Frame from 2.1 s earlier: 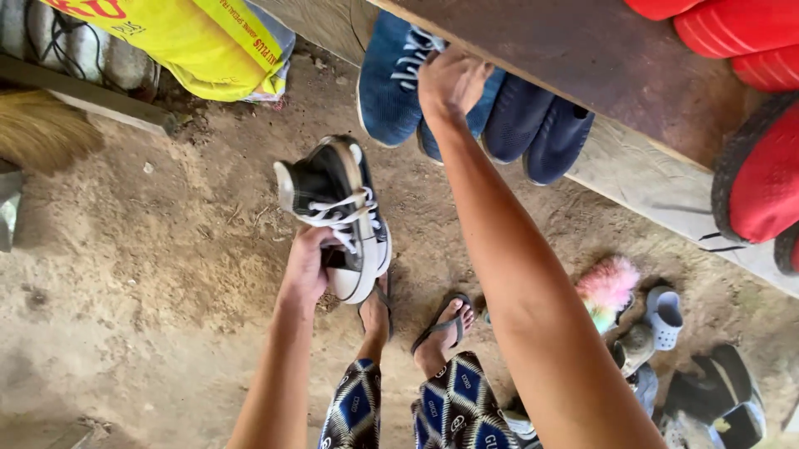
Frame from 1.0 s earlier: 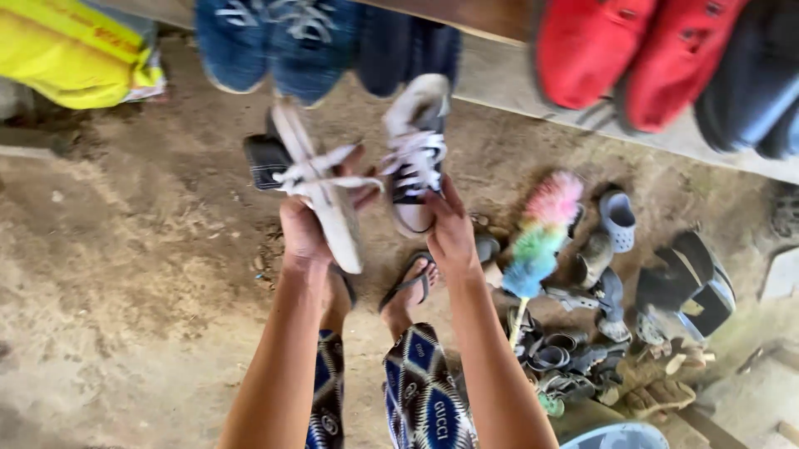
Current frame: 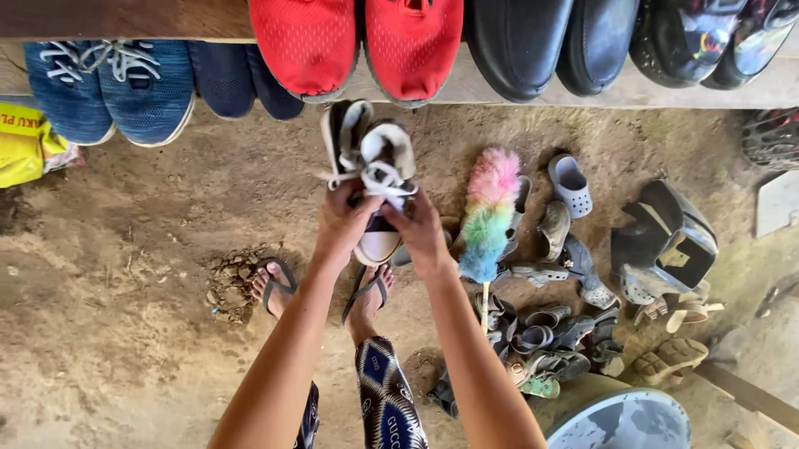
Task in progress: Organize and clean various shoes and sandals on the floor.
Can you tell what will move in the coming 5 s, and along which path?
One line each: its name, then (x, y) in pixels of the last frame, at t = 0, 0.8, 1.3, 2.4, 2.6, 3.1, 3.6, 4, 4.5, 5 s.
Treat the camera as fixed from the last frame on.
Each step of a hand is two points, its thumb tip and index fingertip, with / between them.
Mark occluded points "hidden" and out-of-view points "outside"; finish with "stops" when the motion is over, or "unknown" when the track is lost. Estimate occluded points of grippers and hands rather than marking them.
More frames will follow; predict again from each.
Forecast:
black high-top sneaker with white laces: (353, 150) (352, 82) (355, 79) (368, 74) (368, 74) hidden hidden hidden hidden hidden
black high-top sneaker with white laces: (387, 181) (394, 97) (382, 60) (431, 80) (431, 80) hidden hidden hidden hidden hidden
left hand: (381, 191)/(377, 182) (342, 84)/(336, 86) (364, 113)/(330, 60) (431, 212)/(446, 182) (453, 278)/(467, 256) (533, 415)/(536, 398) (555, 386)/(552, 344) (557, 359)/(546, 324) (531, 337)/(519, 328) (536, 348)/(528, 325)
right hand: (385, 206)/(392, 182) (403, 70)/(437, 37) (369, 78)/(398, 50) (454, 226)/(489, 219) (480, 338)/(490, 343) (500, 408)/(499, 398) outside/(554, 415) (541, 396)/(531, 383) (545, 348)/(545, 347) (555, 357)/(551, 353)

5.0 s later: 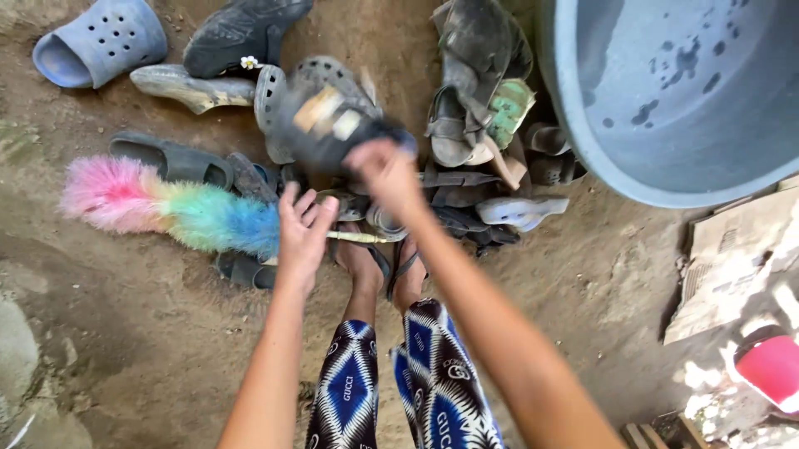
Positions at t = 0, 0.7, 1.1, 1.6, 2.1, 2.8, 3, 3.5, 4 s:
black clog with charms: (327, 125) (246, 193) (249, 197) (369, 138) (396, 132) (415, 134) (433, 127) (573, 127) (331, 200)
black clog with charms: (243, 31) (243, 31) (243, 31) (243, 31) (243, 31) (326, 77) (335, 92) (183, 169) (208, 214)
dark gray strap sandal: (468, 81) (439, 83) (356, 104) (417, 98) stops
left hand: (330, 202)/(310, 188) (288, 191)/(263, 184) (285, 213)/(265, 185) (352, 207)/(355, 193) (291, 129)/(266, 98) (329, 114)/(288, 71) (322, 136)/(339, 121) (219, 183)/(222, 178) (233, 228)/(234, 211)
right hand: (360, 158)/(356, 160) (395, 120)/(395, 107) (326, 141)/(333, 143) (418, 155)/(391, 170) (401, 168)/(391, 163) (437, 162)/(404, 156) (422, 173)/(418, 160) (461, 163)/(471, 167) (316, 250)/(320, 231)

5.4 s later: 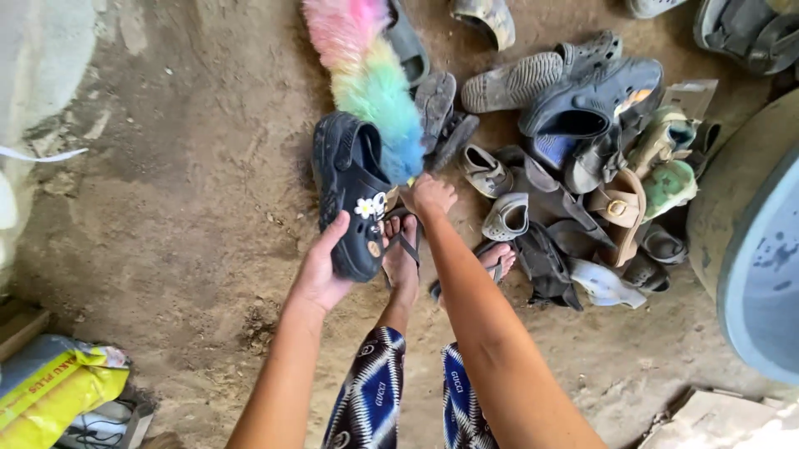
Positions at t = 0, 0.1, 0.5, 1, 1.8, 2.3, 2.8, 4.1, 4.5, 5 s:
black clog with charms: (352, 193) (350, 188) (361, 213) hidden hidden hidden hidden hidden hidden hidden
rainbow feather duster: (368, 81) (370, 82) (357, 77) (581, 124) (467, 394) (648, 409) outside outside outside outside
left hand: (341, 214)/(368, 213) (344, 210)/(374, 208) (339, 209)/(358, 208) (427, 314)/(424, 265) outside outside outside outside outside outside
right hand: (401, 184)/(432, 171) (392, 188)/(421, 176) (404, 163)/(413, 154) (592, 342)/(589, 295) outside outside outside outside outside outside

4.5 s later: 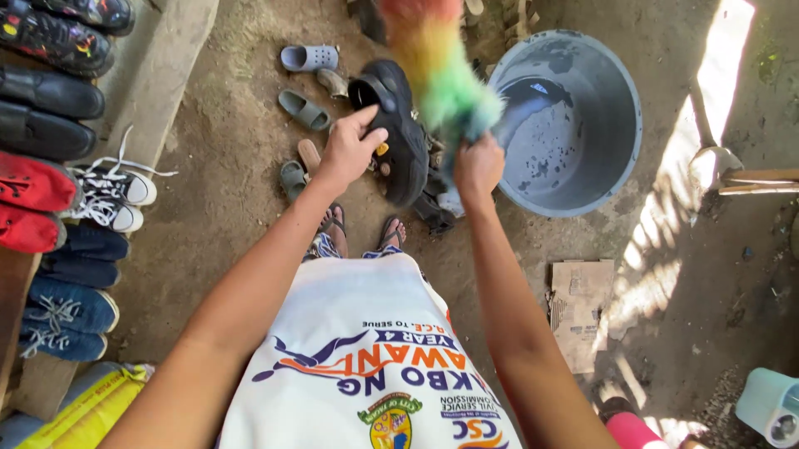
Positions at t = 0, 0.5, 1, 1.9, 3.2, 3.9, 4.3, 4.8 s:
black clog with charms: (393, 131) (381, 106) (363, 112) (357, 127) (446, 132) (460, 135) (438, 141) (458, 151)
rainbow feather duster: (441, 69) (470, 72) (487, 74) (474, 110) (345, 68) (380, 70) (382, 73) (403, 61)
left hand: (383, 126)/(376, 107) (356, 110)/(369, 107) (364, 117)/(365, 119) (348, 119)/(339, 118) (365, 110)/(368, 92) (408, 96)/(398, 88) (426, 109)/(422, 98) (441, 131)/(432, 108)
right hand: (458, 137)/(467, 137) (474, 135)/(483, 143) (493, 129)/(500, 147) (480, 154)/(487, 160) (448, 158)/(472, 128) (479, 164)/(448, 163) (456, 166)/(453, 143) (457, 166)/(457, 167)

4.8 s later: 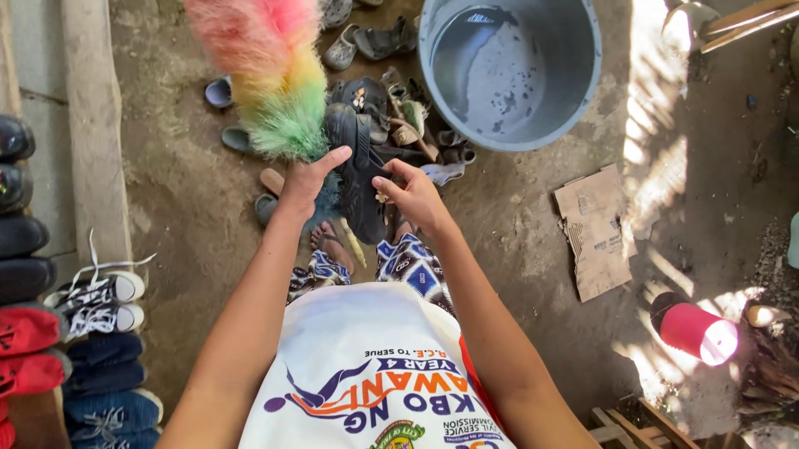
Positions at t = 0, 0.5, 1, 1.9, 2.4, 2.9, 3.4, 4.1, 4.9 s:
black clog with charms: (360, 97) (360, 97) (360, 97) (360, 97) (360, 97) (360, 97) (357, 56) (448, 87) (448, 87)
black clog with charms: (358, 172) (431, 108) (409, 113) (361, 132) (455, 124) (426, 105) stops
rainbow feather duster: (281, 97) (392, 52) (362, 52) (219, 123) (278, 107) (275, 111) (286, 118) (272, 100) (358, 73)
left hand: (346, 152)/(333, 131) (402, 141)/(393, 125) (392, 123)/(369, 109) (278, 163)/(265, 163) (298, 157)/(286, 164) (297, 164)/(287, 169) (302, 175)/(291, 181) (295, 138)/(290, 146) (315, 163)/(309, 159)
right hand: (375, 180)/(378, 180) (441, 119)/(433, 131) (437, 118)/(466, 60) (380, 168)/(374, 174) (456, 134)/(446, 143) (326, 134)/(326, 121) (386, 104)/(398, 100) (400, 126)/(407, 118) (400, 134)/(404, 143)

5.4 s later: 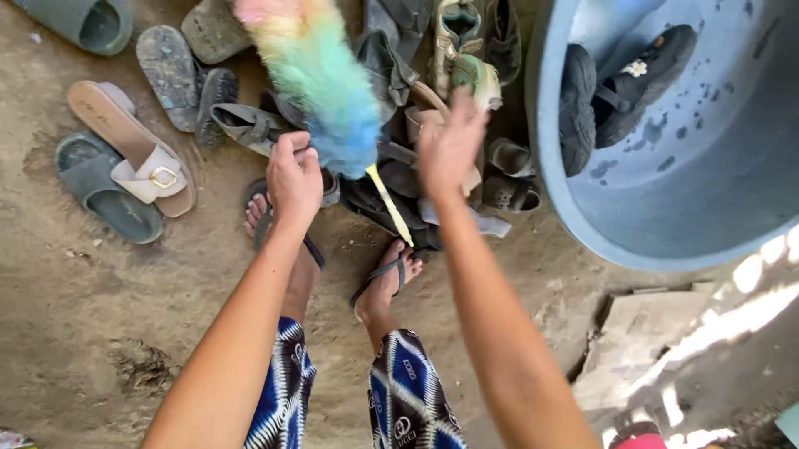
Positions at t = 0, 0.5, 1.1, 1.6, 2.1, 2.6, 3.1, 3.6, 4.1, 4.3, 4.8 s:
small white sneaker with green sole: (476, 82) (404, 111) (288, 164) (111, 378) hidden outside hidden hidden hidden hidden hidden
small white sneaker with green sole: (457, 31) (457, 31) (480, 31) (350, 239) hidden outside hidden hidden hidden hidden hidden
left hand: (310, 149)/(304, 135) (333, 127)/(367, 140) (251, 148)/(305, 139) (100, 302)/(192, 195) unknown
right hand: (418, 113)/(448, 92) (411, 150)/(433, 114) (463, 61)/(477, 57) (364, 269)/(366, 234) outside outside/(47, 416) unknown

